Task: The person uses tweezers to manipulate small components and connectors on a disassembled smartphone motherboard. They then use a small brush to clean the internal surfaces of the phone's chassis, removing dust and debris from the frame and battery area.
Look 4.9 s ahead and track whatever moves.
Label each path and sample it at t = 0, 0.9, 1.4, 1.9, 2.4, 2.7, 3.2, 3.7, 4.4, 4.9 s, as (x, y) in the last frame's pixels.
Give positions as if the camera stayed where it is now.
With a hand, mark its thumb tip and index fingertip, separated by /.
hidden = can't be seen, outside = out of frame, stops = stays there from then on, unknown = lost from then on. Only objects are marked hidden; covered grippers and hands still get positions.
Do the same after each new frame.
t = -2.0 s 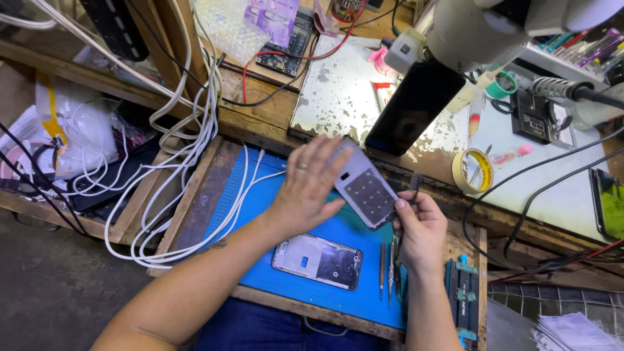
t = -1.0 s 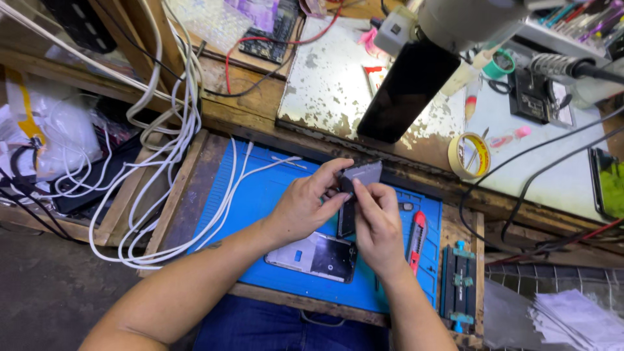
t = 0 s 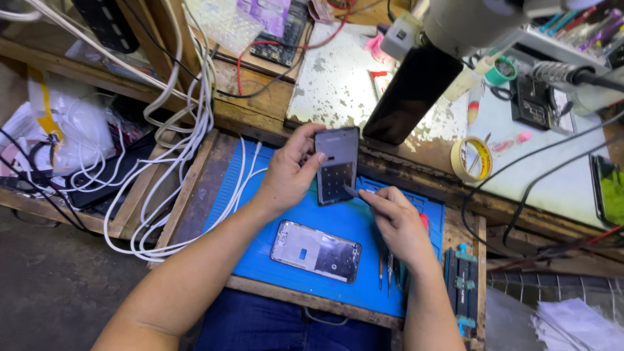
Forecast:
grey phone chassis with black dotted pad: (336, 166) (345, 176) (346, 180) stops
small black brush: (363, 196) (360, 200) (365, 199) (356, 213) stops
left hand: (323, 156)/(324, 128) (333, 167)/(339, 139) (333, 169)/(343, 141) stops
right hand: (376, 217)/(363, 195) (378, 211)/(369, 196) (378, 212)/(369, 195) (363, 223)/(358, 191) stops

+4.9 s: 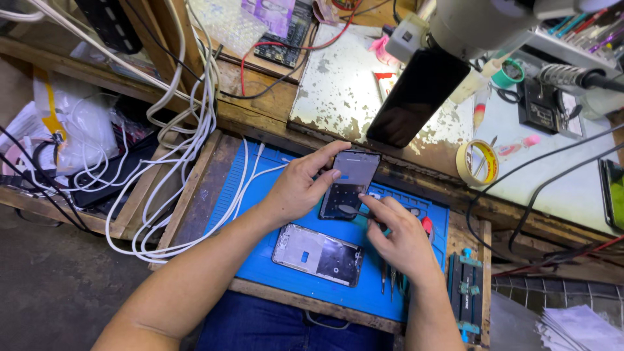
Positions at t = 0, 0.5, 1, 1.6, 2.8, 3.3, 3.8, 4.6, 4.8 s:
small black brush: (360, 214) (359, 214) (358, 217) (358, 215) (360, 213) (361, 214) (361, 214) (368, 209) (395, 216)
right hand: (371, 223)/(363, 196) (371, 226)/(362, 194) (368, 226)/(358, 193) (369, 225)/(359, 196) (370, 224)/(361, 198) (371, 225)/(362, 198) (371, 224)/(361, 200) (381, 219)/(374, 208) (379, 211)/(381, 205)

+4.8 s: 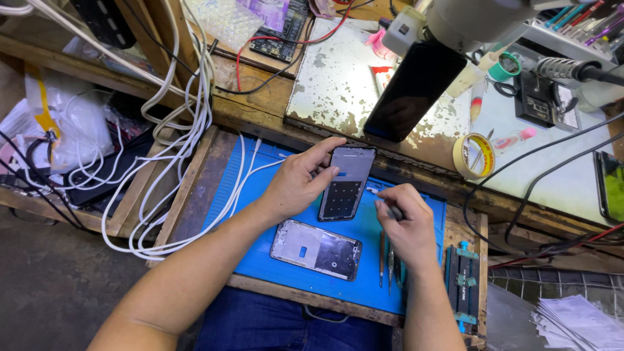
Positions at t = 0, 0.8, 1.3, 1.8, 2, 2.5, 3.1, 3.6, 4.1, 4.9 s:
grey phone chassis with black dotted pad: (346, 183) (360, 191) (357, 185) (361, 189) (362, 191) (362, 191) (354, 179) (356, 181) (353, 174) (346, 167)
small black brush: (394, 210) (382, 201) (407, 199) (383, 200) (379, 200) (395, 200) (425, 192) (379, 203) (416, 199) (438, 199)
left hand: (337, 172)/(342, 139) (349, 184)/(355, 149) (346, 178)/(348, 144) (351, 187)/(354, 152) (352, 188)/(356, 152) (350, 187)/(355, 152) (342, 173)/(342, 139) (344, 175)/(343, 141) (337, 169)/(333, 136) (331, 160)/(325, 131)
right hand: (378, 205)/(381, 199) (374, 200)/(378, 197) (390, 193)/(393, 188) (375, 197)/(378, 192) (374, 199)/(377, 195) (377, 196)/(379, 200) (415, 195)/(418, 188) (372, 203)/(373, 190) (401, 193)/(404, 194) (410, 192)/(413, 193)

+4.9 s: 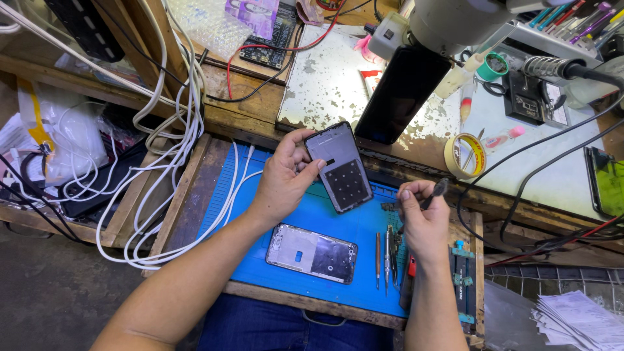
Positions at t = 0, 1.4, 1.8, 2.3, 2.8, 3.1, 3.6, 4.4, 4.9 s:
grey phone chassis with black dotted pad: (338, 168) (337, 171) (336, 172) (341, 188) (342, 183) (302, 172) (323, 162) (345, 181) (345, 179)
small black brush: (432, 196) (351, 214) (379, 181) (372, 173) (378, 173) (397, 161) (379, 158) (361, 167) (375, 170)
left hand: (323, 162)/(316, 133) (324, 165)/(322, 136) (324, 164)/(322, 136) (330, 185)/(334, 151) (325, 184)/(325, 151) (290, 167)/(287, 162) (309, 171)/(301, 161) (342, 185)/(341, 149) (336, 179)/(335, 157)
right hand: (404, 190)/(407, 191) (365, 225)/(354, 211) (386, 201)/(381, 184) (375, 190)/(379, 170) (380, 193)/(388, 171) (392, 184)/(406, 167) (386, 179)/(396, 162) (368, 187)/(368, 168) (373, 190)/(375, 168)

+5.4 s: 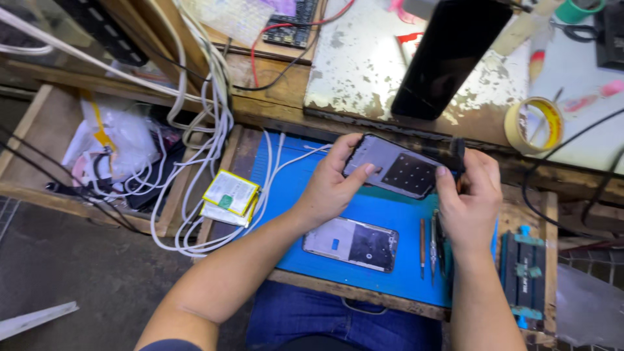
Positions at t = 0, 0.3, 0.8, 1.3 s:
grey phone chassis with black dotted pad: (392, 168) (392, 167) (401, 171) (385, 184)
small black brush: (459, 161) (460, 161) (476, 161) (448, 162)
left hand: (372, 169)/(369, 143) (370, 166)/(368, 141) (355, 158)/(347, 125) (224, 220)/(246, 190)
right hand: (443, 172)/(452, 152) (443, 173)/(444, 164) (457, 171)/(459, 164) (433, 179)/(430, 173)

